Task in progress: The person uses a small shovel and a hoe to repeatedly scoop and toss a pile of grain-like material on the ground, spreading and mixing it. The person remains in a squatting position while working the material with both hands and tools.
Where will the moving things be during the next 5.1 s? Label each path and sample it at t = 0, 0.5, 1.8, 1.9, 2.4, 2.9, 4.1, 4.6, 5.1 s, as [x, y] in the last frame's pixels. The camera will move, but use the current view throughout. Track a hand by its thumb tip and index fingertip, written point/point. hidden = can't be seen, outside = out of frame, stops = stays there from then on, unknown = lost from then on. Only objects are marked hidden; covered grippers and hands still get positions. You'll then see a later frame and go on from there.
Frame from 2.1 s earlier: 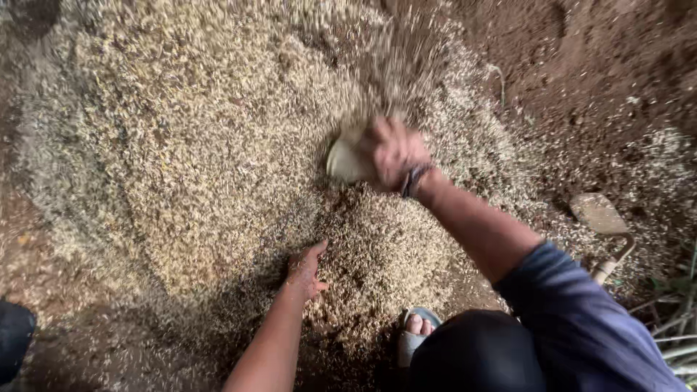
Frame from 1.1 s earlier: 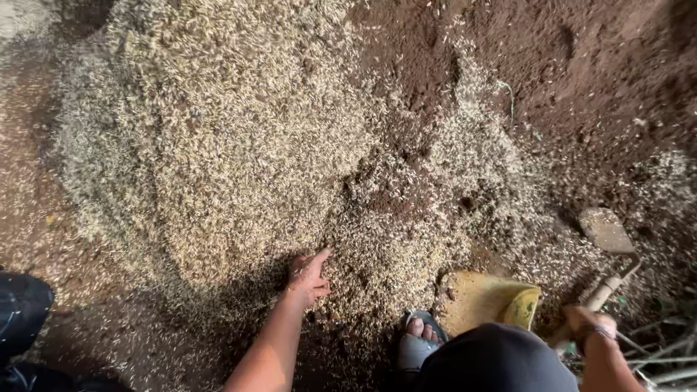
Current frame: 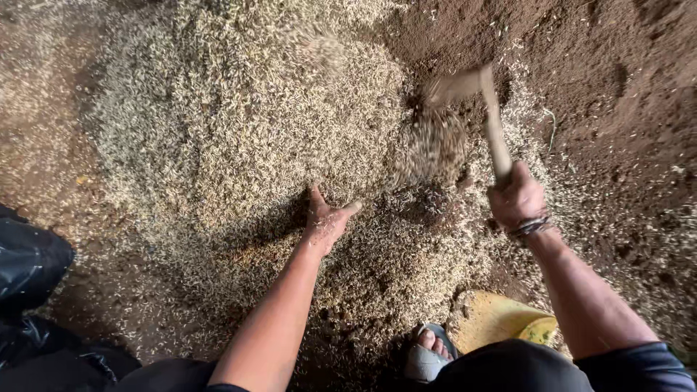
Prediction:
small wooden-handled hoe: [490, 114] [415, 123] [456, 175] [454, 189] [493, 75] [509, 131] [461, 165] [457, 219] [522, 115]
pile of rice husks mixed with soil: [310, 174] [307, 166] [315, 174] [323, 177] [322, 171] [317, 175] [323, 178] [328, 170] [328, 166]
left hand: [360, 206]/[306, 182] [367, 199]/[320, 184] [380, 184]/[356, 187] [395, 173]/[387, 174] [378, 150]/[342, 145] [383, 198]/[330, 195] [368, 200]/[331, 195] [379, 195]/[367, 200] [399, 138]/[372, 124]
right hand: [499, 180]/[501, 171] [442, 178]/[442, 170] [444, 221]/[450, 217] [445, 223]/[448, 219] [470, 159]/[483, 138] [491, 189]/[504, 180] [469, 215]/[475, 214] [443, 244]/[446, 242] [479, 183]/[494, 171]

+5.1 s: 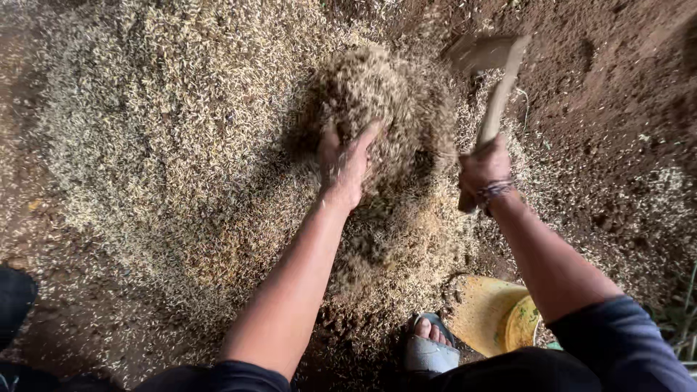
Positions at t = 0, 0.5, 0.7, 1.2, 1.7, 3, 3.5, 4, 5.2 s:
small wooden-handled hoe: [498, 98] [522, 201] [463, 236] [486, 202] [431, 205] [495, 144] [482, 184] [445, 236] [477, 241]
pile of rice husks mixed with soil: [305, 163] [308, 166] [315, 170] [323, 162] [313, 161] [325, 161] [320, 164] [331, 167] [325, 157]
left hand: [376, 130]/[346, 117] [375, 215]/[313, 215] [379, 221]/[322, 217] [385, 150]/[386, 146] [351, 211]/[320, 218] [331, 65]/[336, 102] [356, 211]/[311, 219] [376, 180]/[380, 181] [377, 205]/[356, 213]
right hand: [459, 168]/[473, 155] [483, 240]/[488, 236] [442, 264]/[436, 263] [469, 241]/[473, 232] [429, 253]/[434, 246] [480, 196]/[491, 186] [455, 240]/[468, 231] [432, 265]/[431, 262] [445, 268]/[447, 271]

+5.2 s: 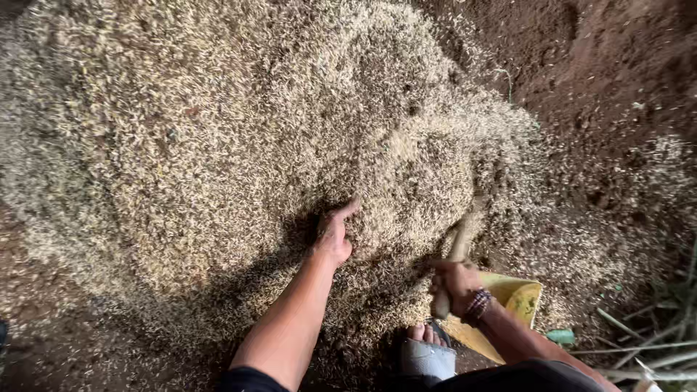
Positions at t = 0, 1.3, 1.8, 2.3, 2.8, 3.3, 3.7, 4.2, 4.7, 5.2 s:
small wooden-handled hoe: [466, 231] [470, 220] [451, 205] [418, 178] [448, 80] [496, 110] [411, 164] [373, 165] [409, 245] [484, 158]
pile of rice husks mixed with soil: [300, 158] [293, 161] [299, 160] [294, 155] [292, 159] [285, 165] [290, 166] [288, 169] [291, 176] [291, 169]
left hand: [357, 204]/[340, 213] [359, 264]/[338, 278] [354, 204]/[332, 207] [319, 168]/[266, 157] [348, 169]/[327, 155] [333, 231]/[286, 218] [336, 224]/[277, 215] [319, 222]/[281, 240] [316, 217]/[323, 230] [332, 203]/[303, 196]
right hand: [435, 262]/[438, 265] [447, 260]/[449, 259] [443, 264]/[445, 251] [414, 215]/[413, 206] [431, 143]/[427, 139] [457, 176]/[463, 166] [417, 226]/[419, 209] [406, 222]/[401, 204] [394, 270]/[395, 258] [445, 211]/[456, 200]

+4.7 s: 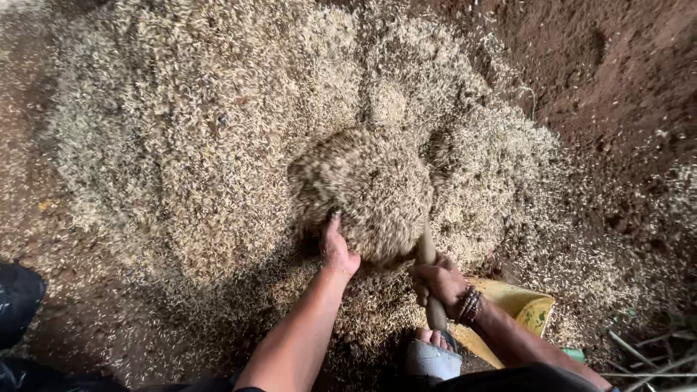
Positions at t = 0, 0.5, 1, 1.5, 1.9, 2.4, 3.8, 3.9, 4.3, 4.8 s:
yellow plastic scoop: [505, 310] [505, 310] [505, 310] [505, 310] [505, 310] [505, 310] [541, 328] [521, 323] [455, 264] [346, 103]
small wooden-handled hoe: [426, 245] [506, 169] [548, 239] [527, 217] [514, 266] [532, 247] [613, 296] stops
pile of rice husks mixed with soil: [316, 174] [318, 166] [327, 161] [345, 174] [333, 161] [331, 167] [326, 179] [326, 179] [324, 173] [304, 168]
left hand: [336, 215]/[340, 230] [355, 200]/[327, 192] [377, 268]/[366, 289] [408, 215]/[402, 217] [391, 207]/[373, 203] [380, 223]/[367, 223] [377, 237]/[332, 222] [376, 234]/[324, 215] [408, 240]/[354, 217] [281, 82]/[221, 75]
right hand: [408, 270]/[410, 259] [463, 218]/[475, 209] [497, 262]/[498, 259] [496, 270]/[502, 262] [488, 283]/[482, 289] [514, 256]/[505, 273] [553, 341]/[551, 337] [535, 340]/[530, 335] [450, 277]/[444, 277] [394, 104]/[397, 98]

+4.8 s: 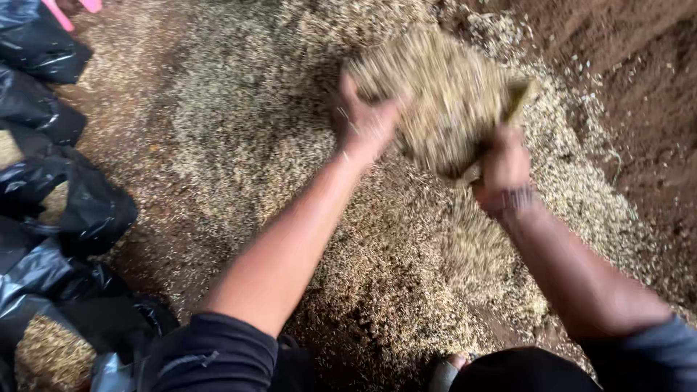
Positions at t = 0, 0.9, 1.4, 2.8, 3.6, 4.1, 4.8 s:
yellow plastic scoop: [490, 125] [559, 192] [614, 284] [459, 315] [380, 15] [628, 195] [678, 214]
pile of rice husks mixed with soil: [387, 174] [366, 173] [366, 173] [384, 201] [343, 157] [369, 179] [382, 187]
left hand: [406, 96]/[350, 78] [360, 171]/[333, 154] [417, 213]/[396, 186] [401, 279]/[380, 292] [306, 153]/[286, 162] [398, 272]/[358, 264] [377, 288]/[345, 279]
right hand: [493, 138]/[495, 133] [579, 158]/[661, 93] [608, 199]/[674, 119] [463, 298]/[464, 300] outside [629, 196]/outside [598, 193]/[632, 181]

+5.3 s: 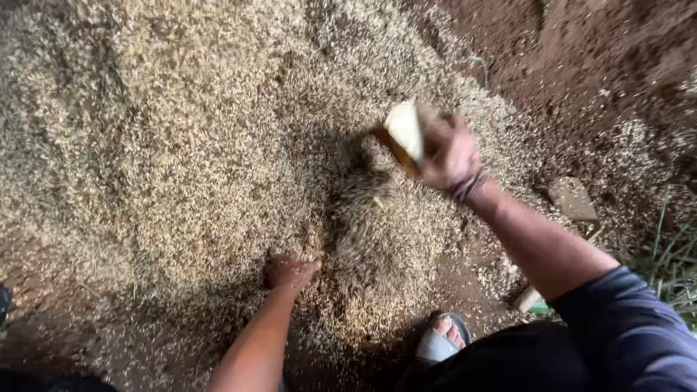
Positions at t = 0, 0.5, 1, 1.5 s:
yellow plastic scoop: [401, 136] [507, 130] [535, 180] [469, 200]
pile of rice husks mixed with soil: [283, 158] [287, 164] [281, 167] [288, 172]
left hand: [319, 265]/[286, 260] [312, 264]/[269, 260] [332, 246]/[310, 267] [337, 233]/[307, 256]
right hand: [408, 144]/[419, 112] [547, 104]/[531, 112] [558, 174]/[553, 175] [482, 194]/[488, 186]

